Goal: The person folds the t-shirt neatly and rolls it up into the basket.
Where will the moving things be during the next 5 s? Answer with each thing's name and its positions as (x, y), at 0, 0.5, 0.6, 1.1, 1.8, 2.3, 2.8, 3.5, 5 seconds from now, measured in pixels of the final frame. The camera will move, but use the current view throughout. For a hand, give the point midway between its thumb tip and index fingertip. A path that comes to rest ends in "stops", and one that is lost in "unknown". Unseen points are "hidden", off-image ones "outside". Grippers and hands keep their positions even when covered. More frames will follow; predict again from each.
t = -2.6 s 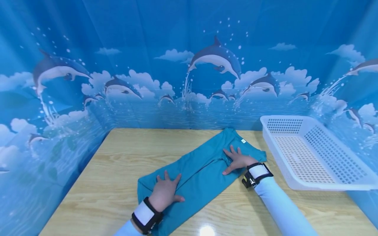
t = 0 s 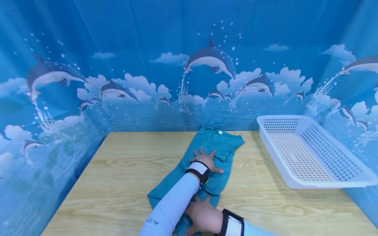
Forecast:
teal t-shirt: (204, 178) (209, 177) (210, 177) (210, 177) (204, 178) (205, 177) (203, 177) (203, 177) (202, 170)
left hand: (218, 160) (213, 156) (212, 155) (210, 154) (207, 158) (203, 180) (184, 212) (182, 215) (184, 194)
right hand: (182, 224) (201, 223) (206, 224) (214, 226) (209, 226) (216, 210) (221, 215) (223, 215) (217, 191)

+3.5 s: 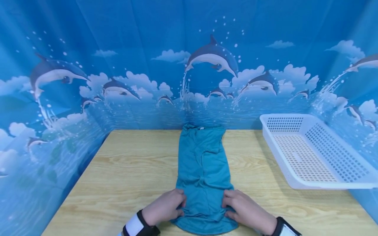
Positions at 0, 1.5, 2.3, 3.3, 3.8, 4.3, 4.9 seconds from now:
teal t-shirt: (204, 176) (203, 169) (206, 174) (206, 172) (206, 167) (206, 166) (205, 163)
left hand: (183, 213) (185, 193) (188, 201) (190, 189) (203, 197) (204, 199) (202, 183)
right hand: (223, 214) (218, 190) (220, 201) (213, 199) (214, 188) (216, 184) (215, 184)

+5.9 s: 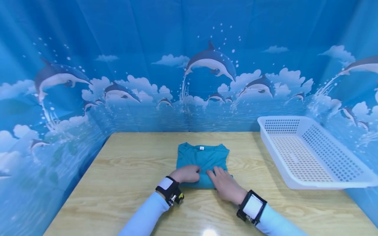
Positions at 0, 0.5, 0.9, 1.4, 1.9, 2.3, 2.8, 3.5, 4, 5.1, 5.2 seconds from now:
teal t-shirt: (203, 167) (203, 168) (203, 168) (203, 169) (204, 168) (203, 168) (202, 178) (204, 178) (203, 180) (207, 179) (207, 178)
left hand: (197, 178) (197, 178) (200, 188) (200, 182) (199, 179) (199, 179) (196, 182) (201, 177) (204, 190) (205, 174) (206, 173)
right hand: (211, 180) (210, 179) (214, 178) (213, 179) (212, 177) (210, 182) (209, 185) (209, 181) (210, 182) (217, 175) (216, 174)

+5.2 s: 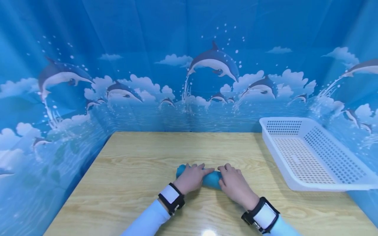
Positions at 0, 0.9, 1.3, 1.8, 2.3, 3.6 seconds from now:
teal t-shirt: (209, 178) (211, 178) (209, 178) (208, 182) (216, 180) (339, 163)
left hand: (208, 173) (207, 169) (191, 167) (187, 176) (194, 174) (301, 156)
right hand: (218, 174) (214, 180) (223, 176) (226, 182) (237, 178) (367, 159)

